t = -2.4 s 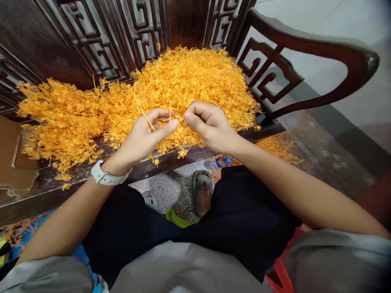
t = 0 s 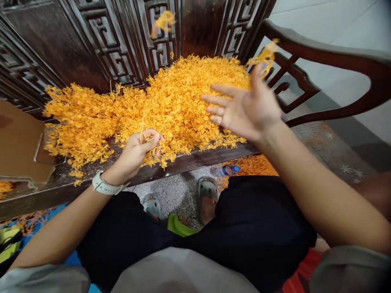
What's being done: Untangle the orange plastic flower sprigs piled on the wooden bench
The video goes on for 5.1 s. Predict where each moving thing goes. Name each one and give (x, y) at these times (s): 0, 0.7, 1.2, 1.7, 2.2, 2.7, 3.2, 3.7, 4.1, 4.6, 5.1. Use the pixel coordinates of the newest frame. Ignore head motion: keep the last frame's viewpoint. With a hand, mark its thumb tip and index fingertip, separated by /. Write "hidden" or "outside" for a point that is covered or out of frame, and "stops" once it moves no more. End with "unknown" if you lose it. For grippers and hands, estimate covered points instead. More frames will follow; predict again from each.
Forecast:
orange plastic flower sprig bunch: (147, 140) (135, 131) (157, 142) (116, 101) (162, 102) (180, 113) (135, 91) (162, 116) (155, 109) (129, 89) (161, 116)
left hand: (163, 137)/(160, 144) (151, 130)/(149, 136) (171, 142)/(168, 150) (138, 105)/(135, 111) (178, 105)/(172, 101) (199, 122)/(192, 119) (155, 95)/(147, 91) (175, 120)/(170, 114) (168, 108)/(164, 109) (142, 78)/(138, 94) (179, 104)/(170, 117)
right hand: (248, 66)/(214, 98) (263, 202)/(244, 200) (195, 121)/(197, 130) (215, 255)/(226, 240) (193, 118)/(188, 111) (205, 127)/(205, 134) (205, 224)/(201, 222) (178, 132)/(186, 141) (180, 129)/(183, 127) (196, 244)/(201, 238) (176, 139)/(186, 142)

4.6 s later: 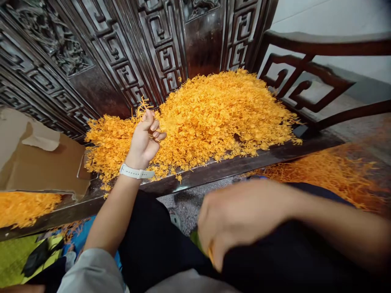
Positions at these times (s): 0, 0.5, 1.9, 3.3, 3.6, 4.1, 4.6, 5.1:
orange plastic flower sprig bunch: (145, 116) (172, 134) (149, 135) (137, 134) (137, 139) (162, 146) (164, 149) (164, 154)
left hand: (155, 106)/(153, 118) (186, 123)/(180, 134) (166, 134)/(167, 142) (134, 124)/(142, 140) (132, 124)/(139, 141) (178, 145)/(172, 141) (187, 144)/(182, 151) (178, 146)/(170, 159)
right hand: (210, 258)/(216, 253) (186, 154)/(197, 155) (210, 112)/(195, 127) (210, 157)/(214, 154) (201, 106)/(193, 119) (181, 127)/(185, 134) (190, 124)/(201, 134) (241, 82)/(243, 88)

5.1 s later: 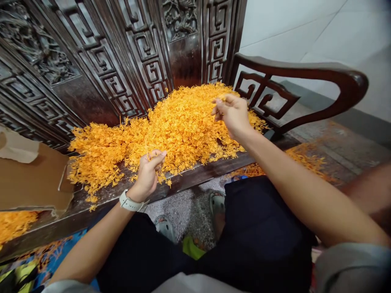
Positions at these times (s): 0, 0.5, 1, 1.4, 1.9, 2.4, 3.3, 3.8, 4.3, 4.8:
orange plastic flower sprig bunch: (153, 160) (156, 148) (159, 148) (148, 148) (152, 149) (155, 151) (152, 156) (156, 160) (150, 161) (153, 161)
left hand: (166, 152)/(159, 165) (166, 139)/(166, 137) (167, 138)/(170, 141) (160, 148)/(154, 148) (165, 145)/(163, 154) (169, 149)/(166, 158) (168, 158)/(162, 166) (174, 160)/(166, 168) (171, 161)/(164, 165) (175, 161)/(168, 166)
right hand: (216, 96)/(218, 101) (174, 137)/(176, 141) (172, 146)/(173, 150) (174, 200)/(170, 210) (192, 130)/(191, 121) (183, 121)/(184, 134) (194, 115)/(199, 107) (169, 148)/(180, 152) (198, 118)/(202, 121) (175, 152)/(176, 156)

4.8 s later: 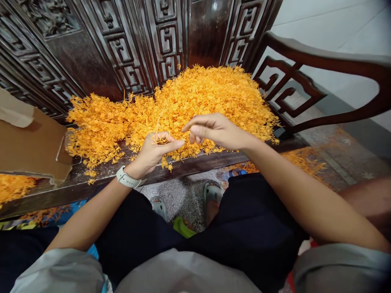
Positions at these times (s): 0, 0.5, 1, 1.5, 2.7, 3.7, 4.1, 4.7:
orange plastic flower sprig bunch: (161, 140) (162, 132) (188, 138) (177, 129) (90, 106) (132, 129) (122, 115) (147, 130)
left hand: (185, 143)/(176, 148) (181, 131)/(177, 139) (191, 135)/(195, 123) (184, 112)/(196, 97) (107, 102)/(103, 108) (139, 124)/(132, 123) (130, 115)/(127, 117) (149, 119)/(150, 120)
right hand: (189, 132)/(187, 138) outside/(296, 51) (201, 139)/(198, 140) (199, 118)/(202, 120) (149, 148)/(153, 152) (137, 179)/(131, 187) (149, 130)/(134, 149) (161, 148)/(164, 146)

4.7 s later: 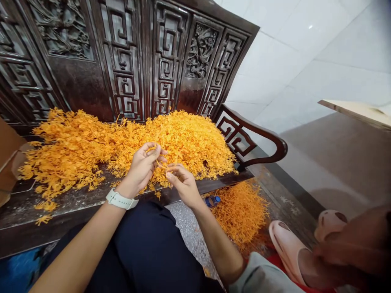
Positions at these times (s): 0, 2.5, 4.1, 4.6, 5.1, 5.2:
left hand: (164, 147)/(158, 148) (167, 193)/(169, 192) unknown
right hand: (167, 173)/(167, 172) (236, 169)/(237, 170) (240, 162)/(238, 163) stops

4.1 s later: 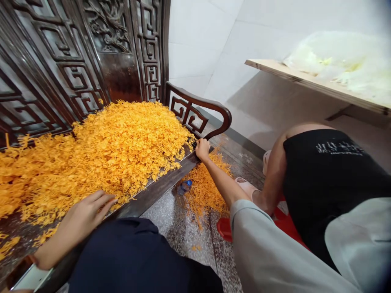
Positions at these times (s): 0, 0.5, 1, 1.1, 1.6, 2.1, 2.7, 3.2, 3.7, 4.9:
right hand: (198, 141)/(197, 142) (198, 140)/(196, 140) (197, 141)/(195, 142) (197, 141)/(195, 143) (197, 141)/(196, 142) (197, 143)/(196, 145) (197, 143)/(197, 145) (197, 140)/(194, 140) (182, 144)/(182, 146) (158, 284)/outside

